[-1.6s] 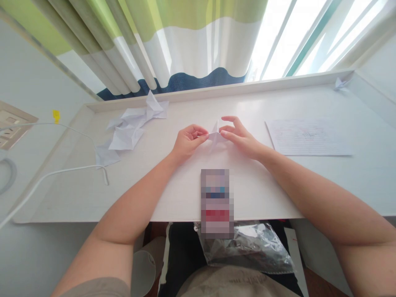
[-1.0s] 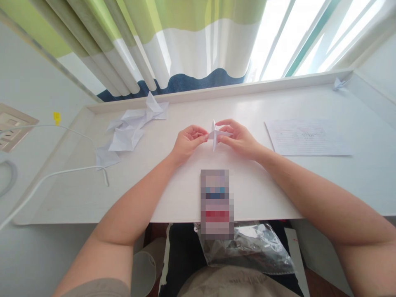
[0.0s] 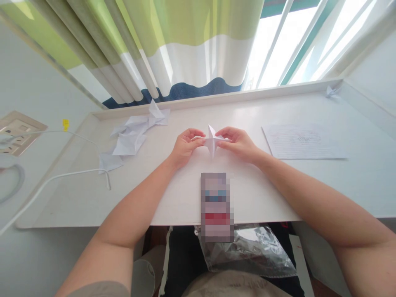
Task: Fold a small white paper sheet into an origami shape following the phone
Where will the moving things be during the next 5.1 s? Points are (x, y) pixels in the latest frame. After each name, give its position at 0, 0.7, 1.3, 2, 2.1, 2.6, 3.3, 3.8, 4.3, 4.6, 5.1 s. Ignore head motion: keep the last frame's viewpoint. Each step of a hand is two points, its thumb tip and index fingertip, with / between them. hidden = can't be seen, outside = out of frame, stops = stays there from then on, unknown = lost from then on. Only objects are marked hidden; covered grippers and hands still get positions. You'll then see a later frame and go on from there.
left hand: (208, 141)/(201, 137) (207, 141)/(200, 136) (207, 143)/(201, 136) (207, 143)/(202, 136) (207, 143)/(202, 136) (211, 142)/(207, 133) (210, 136)/(207, 138) (216, 151)/(212, 140) (205, 147)/(207, 142) (204, 149)/(205, 143) (215, 157)/(205, 151)
right hand: (215, 143)/(215, 138) (215, 143)/(217, 136) (216, 143)/(217, 136) (216, 144)/(218, 136) (216, 144)/(218, 136) (215, 141)/(215, 138) (222, 131)/(220, 137) (214, 145)/(215, 139) (216, 182)/(200, 141) (214, 192)/(193, 149) (220, 144)/(209, 139)

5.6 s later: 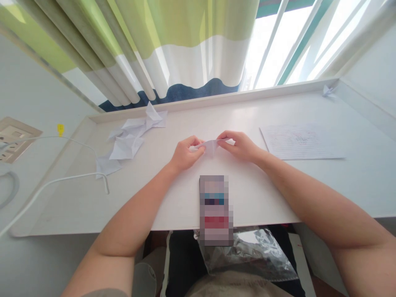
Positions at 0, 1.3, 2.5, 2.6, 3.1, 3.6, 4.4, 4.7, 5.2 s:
left hand: (204, 147)/(200, 150) (205, 143)/(198, 132) (208, 143)/(204, 143) (209, 141)/(205, 141) (210, 143)/(205, 144) (209, 142)/(207, 143) (208, 141)/(202, 132) (206, 142)/(202, 134) (204, 141)/(200, 132)
right hand: (219, 143)/(217, 143) (215, 141)/(217, 131) (215, 140)/(216, 140) (215, 139)/(217, 141) (215, 143)/(215, 144) (215, 141)/(216, 142) (216, 139)/(218, 136) (215, 141)/(216, 136) (214, 140)/(210, 131)

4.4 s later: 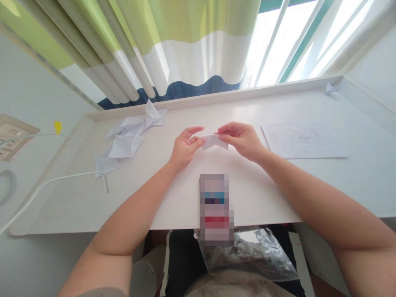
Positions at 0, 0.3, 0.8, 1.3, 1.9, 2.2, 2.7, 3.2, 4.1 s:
right hand: (217, 137)/(219, 134) (216, 139)/(217, 134) (215, 138)/(211, 129) (215, 138)/(214, 131) stops

